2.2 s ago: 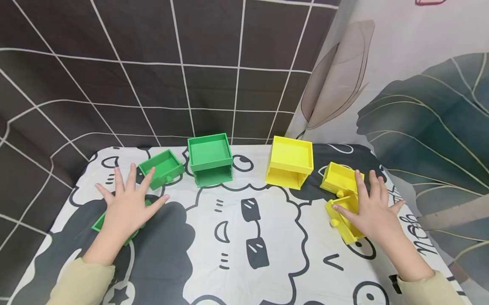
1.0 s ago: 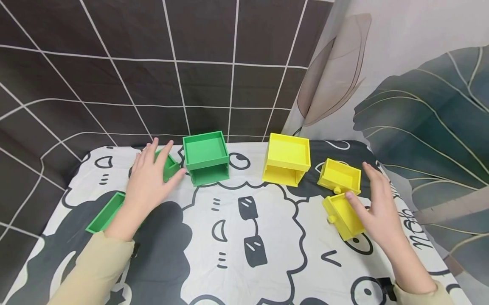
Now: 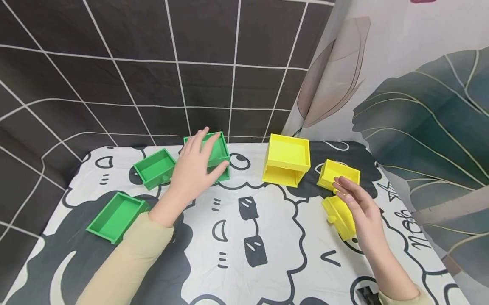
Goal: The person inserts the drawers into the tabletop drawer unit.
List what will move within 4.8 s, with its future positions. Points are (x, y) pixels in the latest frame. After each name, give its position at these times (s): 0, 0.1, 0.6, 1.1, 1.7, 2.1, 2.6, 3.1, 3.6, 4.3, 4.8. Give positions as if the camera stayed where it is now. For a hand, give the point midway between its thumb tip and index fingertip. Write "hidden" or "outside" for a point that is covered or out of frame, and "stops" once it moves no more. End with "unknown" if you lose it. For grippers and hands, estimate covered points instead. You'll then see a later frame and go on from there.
yellow drawer with knob: (342, 217) (342, 217) (342, 217) (342, 217) (342, 217) (342, 217) (342, 217) (342, 217) (356, 208) (354, 207) (345, 203)
left hand: (225, 147) (231, 148) (258, 152) (275, 152) (273, 145) stops
right hand: (346, 186) (345, 186) (343, 192) (337, 200) (328, 211) (329, 216) (333, 219) (337, 215) (338, 214) (343, 217) (337, 220)

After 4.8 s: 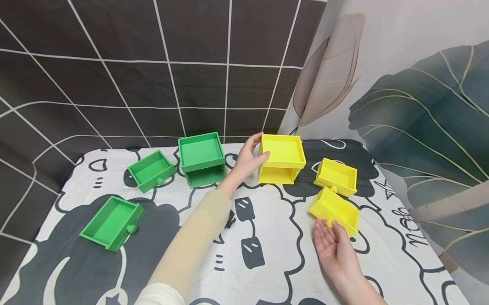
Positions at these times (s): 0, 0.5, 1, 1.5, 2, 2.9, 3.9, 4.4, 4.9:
yellow drawer with knob: (335, 211) (317, 202) (305, 196) (294, 192) (287, 190) (285, 182) (282, 178) stops
right hand: (334, 220) (319, 215) (308, 213) (298, 210) (290, 207) (288, 199) (285, 188) stops

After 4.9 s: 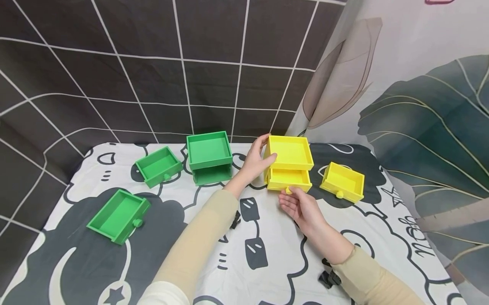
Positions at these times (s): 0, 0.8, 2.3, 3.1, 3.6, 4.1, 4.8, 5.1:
right hand: (290, 190) (290, 181) (293, 175) (305, 188) (316, 192) (324, 194) (336, 197) (339, 197)

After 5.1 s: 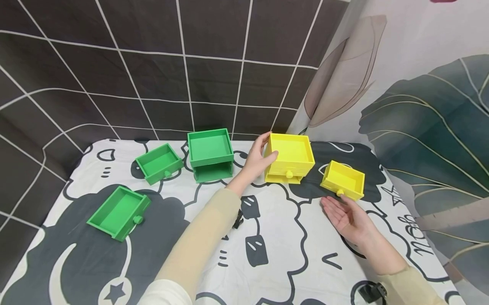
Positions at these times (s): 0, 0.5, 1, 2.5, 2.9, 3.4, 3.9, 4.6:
yellow drawer with knob: (343, 180) (343, 180) (343, 180) (344, 179) (343, 180) (341, 181) (335, 186) (326, 190)
right hand: (339, 195) (344, 195) (347, 194) (346, 190) (346, 189) (344, 192) (338, 198) (331, 204)

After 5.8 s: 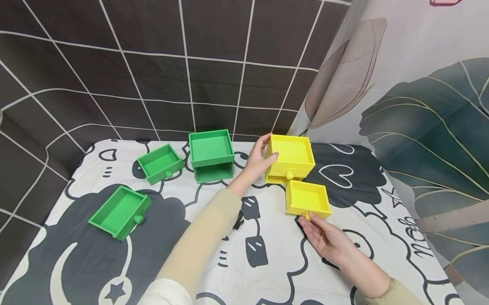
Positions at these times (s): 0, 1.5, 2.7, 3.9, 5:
yellow drawer with knob: (308, 199) (287, 191) (288, 190) (288, 185) (286, 181)
right hand: (312, 214) (289, 207) (291, 203) (290, 195) (288, 185)

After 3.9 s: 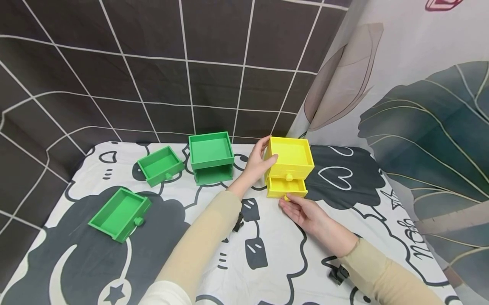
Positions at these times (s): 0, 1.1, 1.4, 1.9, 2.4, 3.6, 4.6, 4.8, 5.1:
left hand: (277, 146) (277, 145) (277, 146) (277, 145) (277, 145) (276, 148) (257, 170) (251, 173) (240, 177)
right hand: (289, 196) (287, 187) (287, 183) (287, 183) (287, 185) (293, 195) (291, 188) (291, 184) (288, 177)

